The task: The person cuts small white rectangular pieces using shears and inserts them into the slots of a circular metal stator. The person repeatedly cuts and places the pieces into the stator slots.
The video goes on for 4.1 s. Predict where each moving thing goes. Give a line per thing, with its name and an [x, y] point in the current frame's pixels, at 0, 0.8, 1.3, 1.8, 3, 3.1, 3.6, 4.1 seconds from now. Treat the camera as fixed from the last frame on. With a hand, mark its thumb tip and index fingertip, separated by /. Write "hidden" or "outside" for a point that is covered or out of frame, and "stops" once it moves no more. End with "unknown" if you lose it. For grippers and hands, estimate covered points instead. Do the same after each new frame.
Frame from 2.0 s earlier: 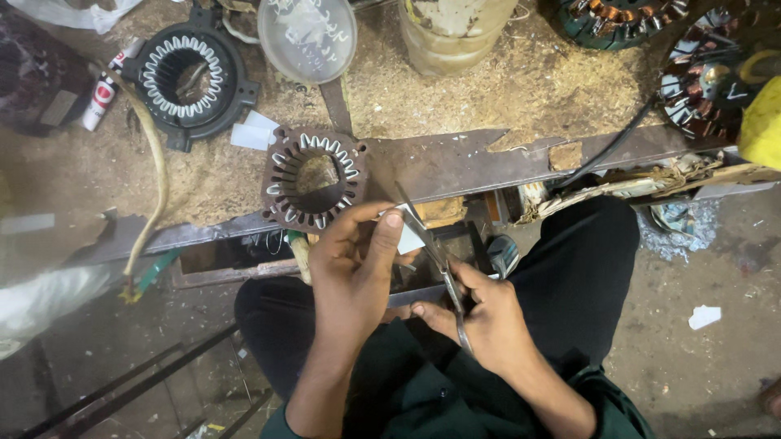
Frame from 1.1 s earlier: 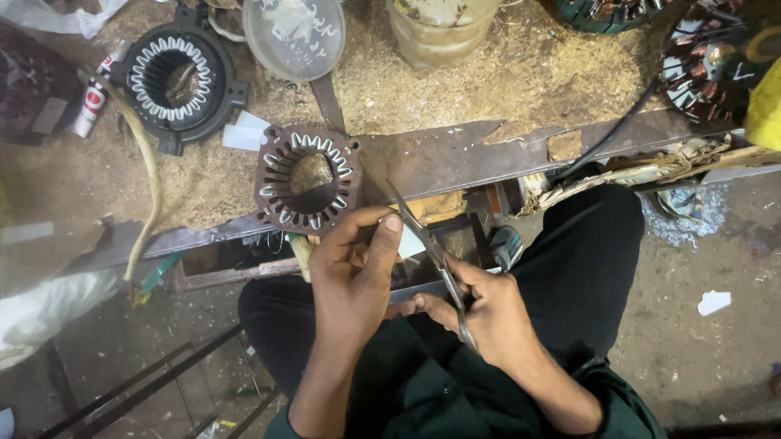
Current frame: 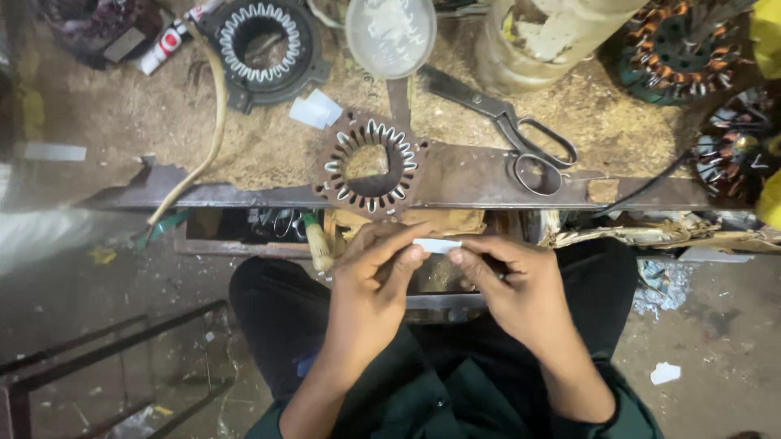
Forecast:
rusty brown slotted stator: [371, 166] [371, 166] [371, 166] [371, 166] [401, 186] [407, 188] [420, 194] [417, 189]
small white insulation piece: [437, 246] [432, 272] [436, 266] [431, 261] hidden hidden hidden [445, 223]
left hand: [422, 253]/[427, 227] [413, 277]/[413, 264] [421, 276]/[425, 248] [408, 266]/[412, 241] [411, 188]/[435, 148] [416, 193]/[443, 157] [428, 207]/[454, 173] [424, 200]/[448, 168]
right hand: [462, 252]/[458, 236] [441, 283]/[439, 247] [447, 279]/[444, 246] [425, 267]/[425, 239] [436, 216]/[445, 209] [436, 221]/[445, 212] [459, 242]/[447, 223] [438, 241]/[450, 205]

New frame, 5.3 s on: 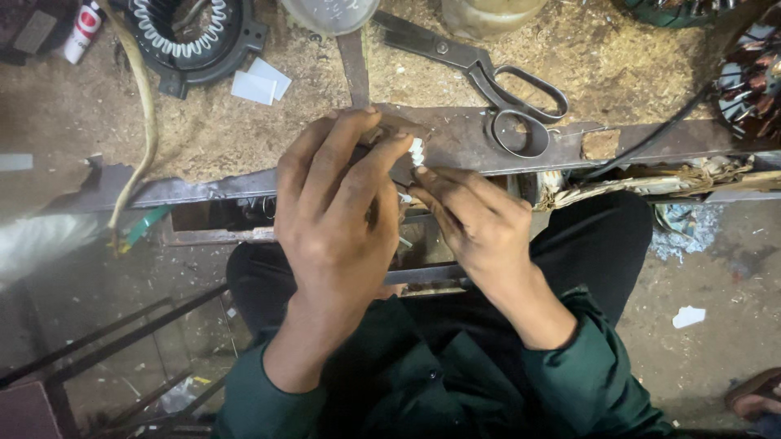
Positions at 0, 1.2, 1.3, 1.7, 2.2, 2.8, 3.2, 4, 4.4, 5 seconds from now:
large metal shears: [476, 63] [476, 63] [476, 63] [476, 63] [476, 63] [476, 63] [476, 63] [455, 63] [467, 56] [537, 215]
rusty brown slotted stator: [376, 165] [382, 161] [383, 160] [399, 172] [410, 208] [409, 210] [414, 207] [352, 173] stops
small white insulation piece: [253, 88] [253, 88] [253, 88] [253, 88] [253, 88] [253, 88] [253, 88] [236, 95] [226, 99] [249, 186]
left hand: [379, 167]/[395, 136] [373, 164]/[392, 137] [375, 163]/[394, 136] [416, 186]/[435, 167] [448, 281]/[468, 235] [449, 278]/[456, 226] [452, 274]/[459, 220] [240, 107]/[232, 80] [263, 160]/[224, 115] [251, 223]/[249, 190]
right hand: [417, 195]/[425, 173] [427, 188]/[428, 174] [425, 185]/[429, 172] [456, 177]/[468, 141] [475, 200]/[475, 171] [436, 208]/[456, 167] [451, 199]/[465, 159] [489, 138]/[476, 100] [487, 118]/[479, 72] [460, 262]/[485, 204]

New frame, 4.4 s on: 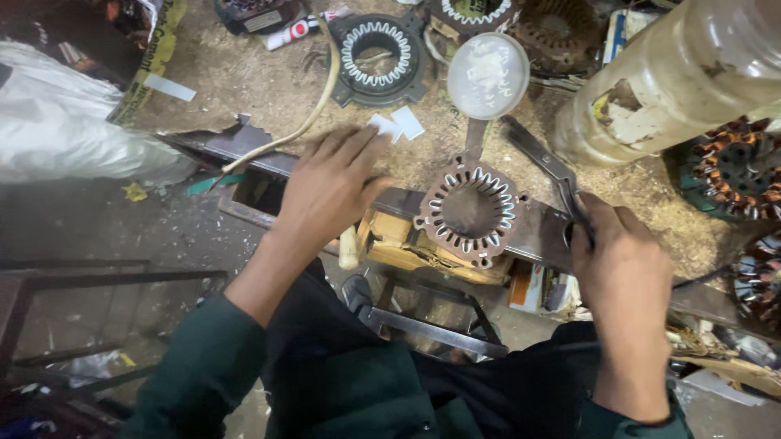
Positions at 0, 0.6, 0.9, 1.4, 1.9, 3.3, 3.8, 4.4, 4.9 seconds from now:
large metal shears: [565, 180] [578, 328] [451, 326] [436, 335] stops
small white insulation piece: [383, 128] [359, 198] [390, 261] [406, 282] [406, 289] [403, 290] [404, 294] [404, 298] [406, 316]
left hand: [390, 184]/[383, 139] [350, 227]/[369, 200] [397, 265]/[398, 251] [424, 295]/[417, 280] [426, 300]/[415, 277] [419, 298]/[415, 286] [415, 297]/[414, 296] [414, 301]/[411, 288] [408, 298]/[408, 286]
right hand: [579, 232]/[587, 197] [506, 339]/[544, 299] [426, 365]/[439, 325] [415, 376]/[438, 317] [416, 377]/[437, 320] [417, 372]/[431, 326] [416, 374]/[434, 322] [417, 373]/[437, 319] [412, 384]/[438, 315]

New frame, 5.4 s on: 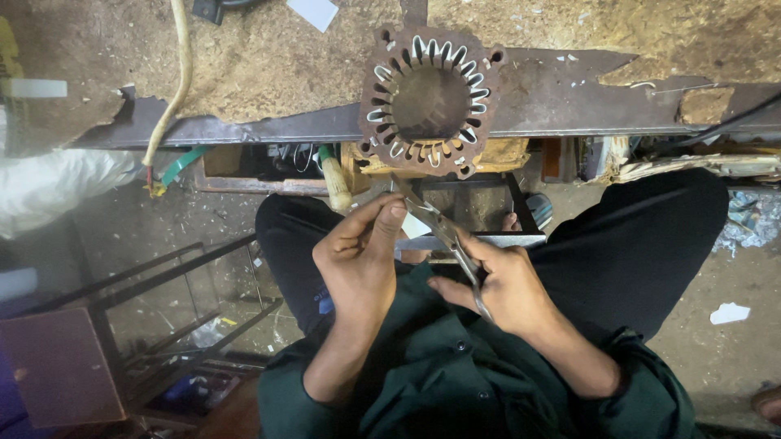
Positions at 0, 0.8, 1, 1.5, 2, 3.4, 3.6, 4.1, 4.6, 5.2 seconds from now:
large metal shears: [448, 239] [454, 241] [512, 249] outside outside stops
rusty brown slotted stator: [428, 101] [428, 101] [428, 101] [428, 101] [428, 101] [428, 101] [428, 101] [423, 86] [438, 84] [478, 91]
small white insulation piece: [414, 226] [422, 233] [418, 228] [448, 196] [478, 203] [475, 209] [479, 207] [518, 122] [518, 132] [522, 146]
left hand: [397, 209]/[396, 196] [404, 219]/[405, 206] [399, 217]/[398, 199] [426, 209]/[425, 180] [450, 214]/[455, 198] [454, 221]/[458, 188] [452, 217]/[455, 189] [428, 79]/outside [427, 68]/outside [443, 96]/[495, 38]
right hand: [432, 289]/[439, 220] [438, 287]/[446, 224] [476, 278]/[508, 203] [623, 108]/[633, 63] [510, 198]/[503, 189] [490, 228]/[488, 185] [472, 228]/[476, 179] [500, 131]/[516, 103] [501, 128]/[515, 110] [508, 139]/[525, 133]

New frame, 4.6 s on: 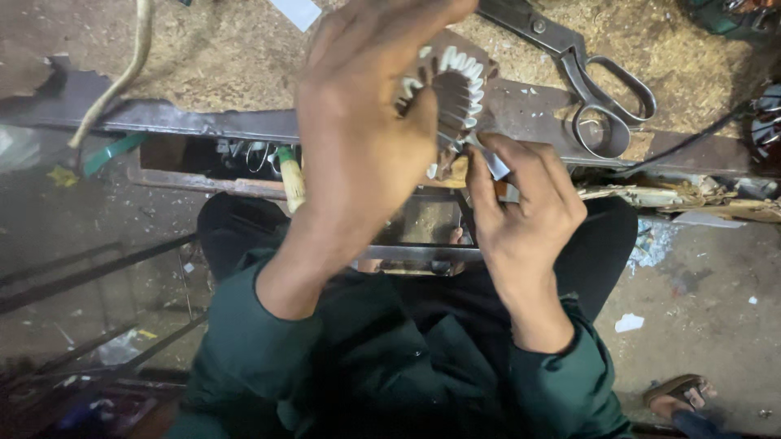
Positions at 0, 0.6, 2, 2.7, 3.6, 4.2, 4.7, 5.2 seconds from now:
large metal shears: [567, 46] [567, 46] [567, 46] [567, 46] [567, 46] [567, 46] [588, 33] [617, 122]
rusty brown slotted stator: [425, 107] [460, 121] [457, 126] [461, 121] [462, 125] [409, 96] [382, 108] [382, 108]
small white insulation piece: [491, 160] [493, 173] [478, 161] hidden [473, 168] hidden hidden hidden
small white insulation piece: [297, 11] [297, 11] [297, 11] [297, 11] [297, 11] [297, 11] [297, 11] [239, 57]
left hand: [410, 88]/[443, 24] [426, 118]/[486, 72] [456, 132]/[502, 91] [453, 132]/[504, 93] [432, 121]/[492, 89] [388, 66]/[398, 9] outside [280, 139]/[261, 76]
right hand: [474, 154]/[490, 139] [479, 165]/[496, 161] [490, 173]/[506, 155] [486, 170]/[498, 157] [489, 169]/[500, 161] [516, 162]/[525, 149] [615, 128]/[617, 68] [626, 189]/[653, 135]

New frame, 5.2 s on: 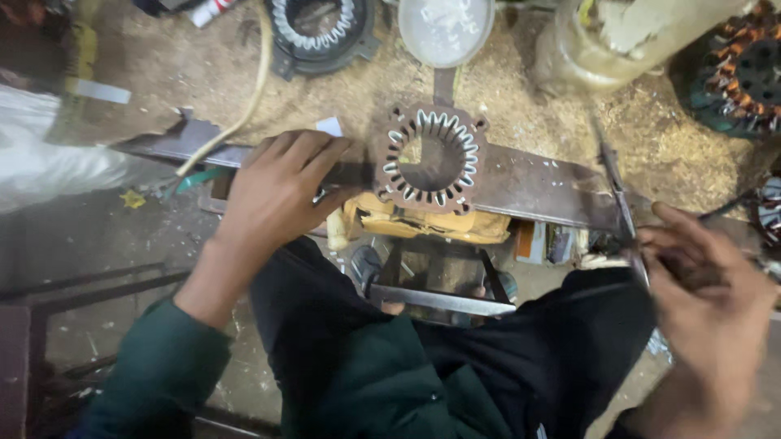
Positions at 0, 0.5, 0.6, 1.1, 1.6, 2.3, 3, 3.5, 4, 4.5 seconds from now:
large metal shears: [617, 195] [521, 283] [500, 295] [478, 307] stops
small white insulation piece: [328, 127] [348, 218] [382, 241] [465, 243] [471, 252] [476, 254] [477, 258] [475, 270] [477, 277] [474, 285]
left hand: [348, 188]/[344, 141] [350, 234]/[345, 212] [387, 255]/[384, 236] [470, 267]/[463, 239] [473, 274]/[463, 243] [477, 274]/[465, 244] [480, 279]/[465, 248] [468, 263]/[463, 254] [468, 266]/[464, 260] [459, 266]/[458, 265]
right hand: [634, 251]/[655, 209] [475, 311]/[491, 271] [462, 323]/[478, 279] [450, 363]/[476, 302] [449, 363]/[473, 304] [451, 356]/[473, 297] [450, 358]/[472, 301] [446, 353]/[467, 299] stops

